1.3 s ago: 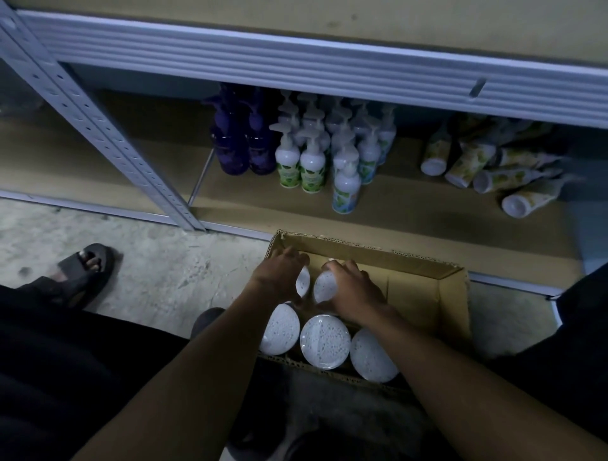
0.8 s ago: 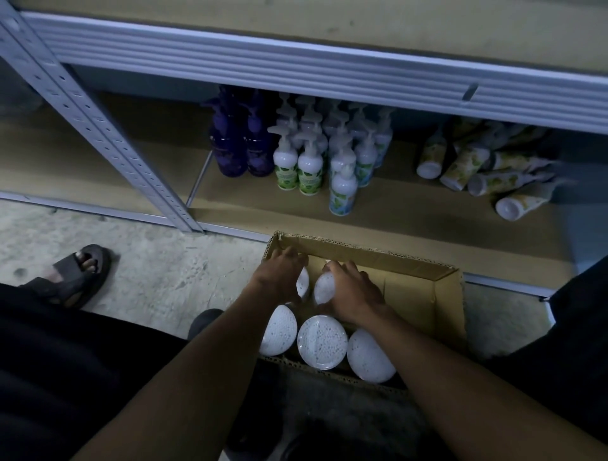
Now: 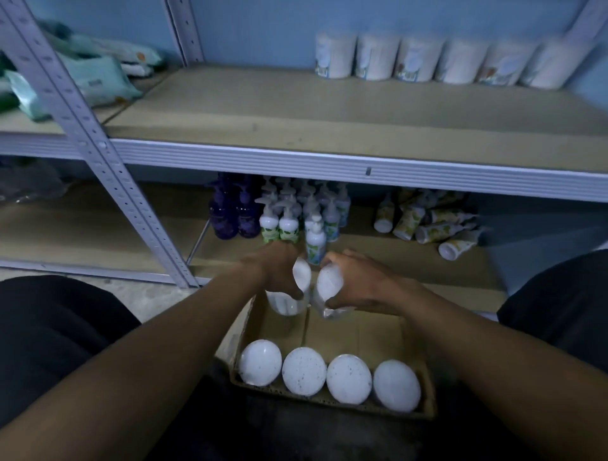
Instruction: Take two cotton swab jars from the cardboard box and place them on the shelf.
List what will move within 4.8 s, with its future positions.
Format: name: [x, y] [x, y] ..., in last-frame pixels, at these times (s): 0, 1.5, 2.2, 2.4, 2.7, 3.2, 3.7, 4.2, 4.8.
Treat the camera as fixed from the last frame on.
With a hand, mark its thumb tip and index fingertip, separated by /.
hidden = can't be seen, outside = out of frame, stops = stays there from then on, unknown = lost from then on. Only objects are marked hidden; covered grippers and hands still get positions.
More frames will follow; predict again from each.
white cotton swab jar: [290, 288] [424, 109] [427, 114] [430, 114] [436, 116] [496, 105] [527, 91] [534, 80] [537, 75]
white cotton swab jar: [332, 290] [502, 122] [508, 119] [501, 121] [506, 121] [566, 112] [590, 97] [592, 81] [591, 78]
left hand: [303, 296]/[301, 262] [487, 97]/[439, 73] [482, 99]/[459, 69] [452, 108]/[457, 80] [453, 110]/[461, 85] [526, 97]/[529, 74] [556, 79]/[560, 55] [561, 70]/[561, 50] [564, 66]/[564, 45]
right hand: [326, 307]/[323, 266] [489, 100]/[494, 84] [492, 97]/[502, 72] [502, 114]/[494, 84] [519, 108]/[500, 84] [582, 102]/[562, 83] [604, 87]/[590, 69] [597, 74]/[588, 58] [601, 66]/[591, 54]

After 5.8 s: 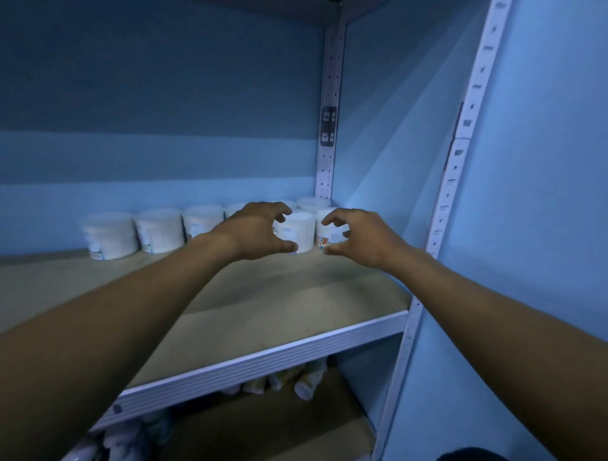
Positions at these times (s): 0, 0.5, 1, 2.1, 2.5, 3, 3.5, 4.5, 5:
white cotton swab jar: hidden hidden outside outside outside outside outside outside [87, 409]
white cotton swab jar: hidden hidden outside outside outside outside outside outside [208, 411]
left hand: [297, 246]/[292, 211] [279, 353]/[275, 305] outside outside outside outside outside outside/[184, 363] [185, 330]/[190, 252]
right hand: [323, 252]/[324, 225] [304, 337]/[303, 292] outside outside outside outside outside outside/[214, 351] [187, 319]/[223, 289]

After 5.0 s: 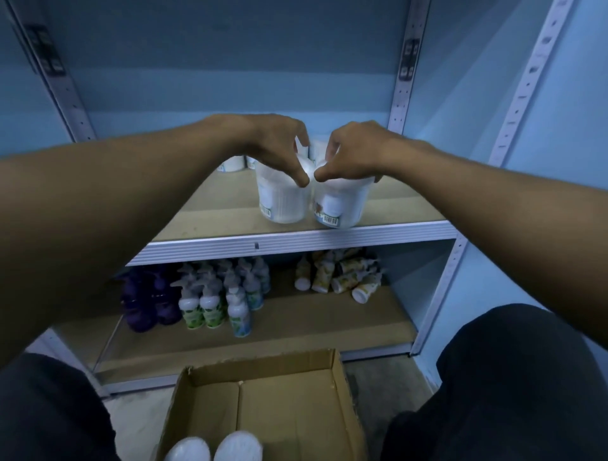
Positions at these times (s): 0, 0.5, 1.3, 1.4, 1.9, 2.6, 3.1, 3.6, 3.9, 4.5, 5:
white cotton swab jar: [284, 191] [293, 198] [293, 200] [293, 200] [293, 193] [300, 174] [304, 167] stops
white cotton swab jar: [341, 197] [342, 201] [340, 198] [339, 198] [336, 189] [336, 171] [336, 163] stops
left hand: [312, 183]/[309, 144] [316, 186]/[309, 159] [300, 193]/[303, 178] [300, 193]/[302, 179] [301, 185]/[302, 173] [309, 164]/[308, 154] [313, 158]/[311, 148] [312, 156]/[311, 148] [318, 163]/[311, 143] [304, 191]/[303, 170] [273, 254]/[273, 236]
right hand: [314, 176]/[330, 167] [319, 181]/[331, 175] [337, 195]/[332, 181] [336, 194]/[331, 180] [334, 187]/[327, 173] [335, 167]/[330, 158] [335, 160]/[332, 150] [334, 158]/[331, 150] [330, 163]/[329, 144] [319, 183]/[319, 169] [294, 244]/[292, 228]

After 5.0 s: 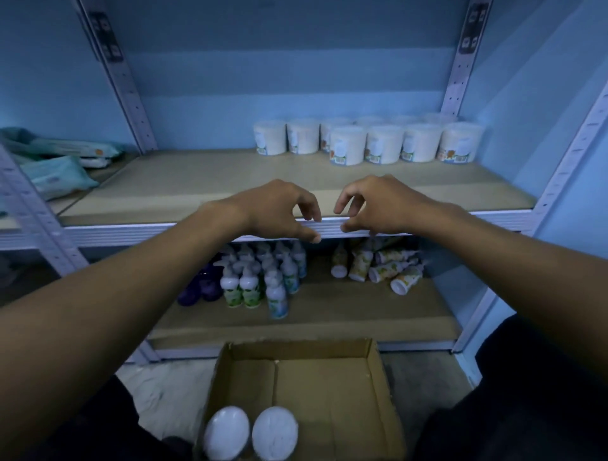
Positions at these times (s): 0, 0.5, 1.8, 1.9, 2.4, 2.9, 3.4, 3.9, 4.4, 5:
white cotton swab jar: [226, 433] [226, 433] [228, 437] [228, 437] [227, 430] [229, 371] [237, 301] [249, 200] [261, 184] [262, 184]
white cotton swab jar: [275, 433] [275, 433] [266, 434] [266, 434] [270, 426] [279, 364] [297, 295] [313, 195] [313, 183] [314, 182]
left hand: [319, 240]/[319, 221] [272, 352]/[275, 326] [244, 460]/[250, 405] [243, 460]/[249, 405] [243, 447]/[247, 403] [249, 373]/[253, 339] [265, 293]/[264, 254] [287, 194]/[269, 167] [290, 177]/[280, 158] [276, 186]/[280, 157]
right hand: [341, 230]/[339, 214] [288, 344]/[289, 326] [249, 456]/[266, 413] [247, 457]/[265, 413] [250, 444]/[266, 406] [269, 379]/[276, 337] [284, 288]/[287, 244] [292, 172]/[304, 153] [292, 164]/[310, 161] [298, 181]/[307, 160]

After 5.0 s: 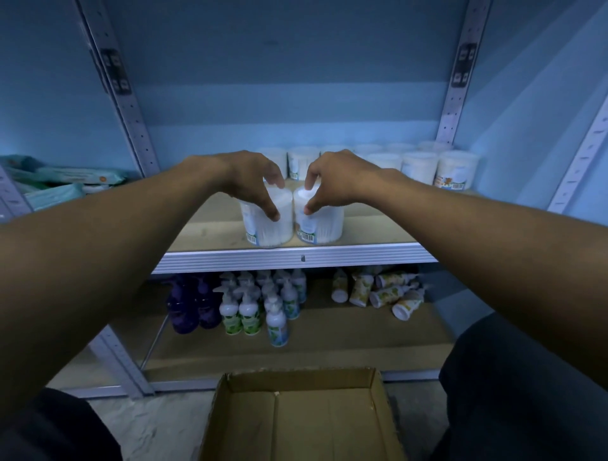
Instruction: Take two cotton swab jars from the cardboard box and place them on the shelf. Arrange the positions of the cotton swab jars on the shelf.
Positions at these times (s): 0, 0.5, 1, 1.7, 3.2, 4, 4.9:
white cotton swab jar: [268, 218] [268, 217] [271, 203] [274, 188] [276, 175] stops
white cotton swab jar: [319, 216] [318, 215] [315, 201] [310, 186] [308, 172] [316, 168] [316, 168]
left hand: [280, 215]/[283, 187] [269, 211]/[279, 193] [274, 199]/[282, 183] [277, 185]/[282, 171] [283, 177]/[282, 157] [398, 198]/[402, 171] [431, 169]/[430, 142]
right hand: [302, 211]/[310, 190] [320, 209]/[307, 198] [317, 197]/[304, 188] [310, 175]/[302, 171] [324, 171]/[306, 158] [442, 194]/[433, 176] [447, 176]/[452, 150]

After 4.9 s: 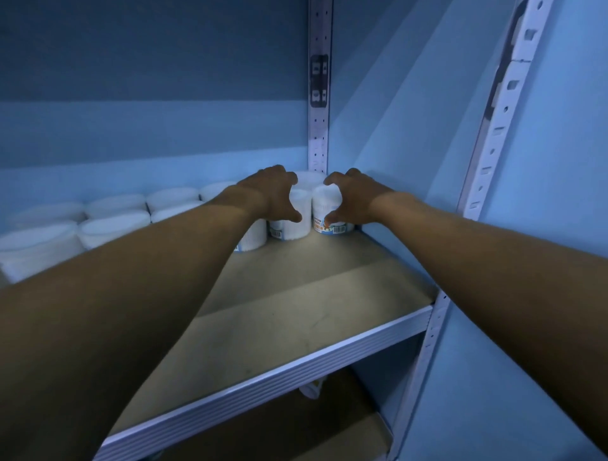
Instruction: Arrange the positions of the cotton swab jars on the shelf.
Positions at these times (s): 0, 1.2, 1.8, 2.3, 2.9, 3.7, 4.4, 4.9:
white cotton swab jar: [291, 216] [299, 233] [312, 265] [319, 278] [318, 280] [318, 285] stops
white cotton swab jar: [332, 210] [347, 229] [372, 256] [380, 267] [383, 269] stops
left hand: [302, 216]/[296, 177] [302, 234]/[308, 206] [326, 266]/[327, 227] [338, 288]/[333, 241] [357, 279]/[331, 242] [369, 279]/[329, 244] [376, 275]/[317, 246] [357, 275]/[332, 246]
right hand: [324, 222]/[325, 185] [338, 223]/[336, 201] [353, 249]/[358, 225] [364, 255]/[370, 236] [379, 267]/[371, 244] [386, 260]/[372, 248] [367, 250]/[359, 240] [361, 247]/[359, 234]

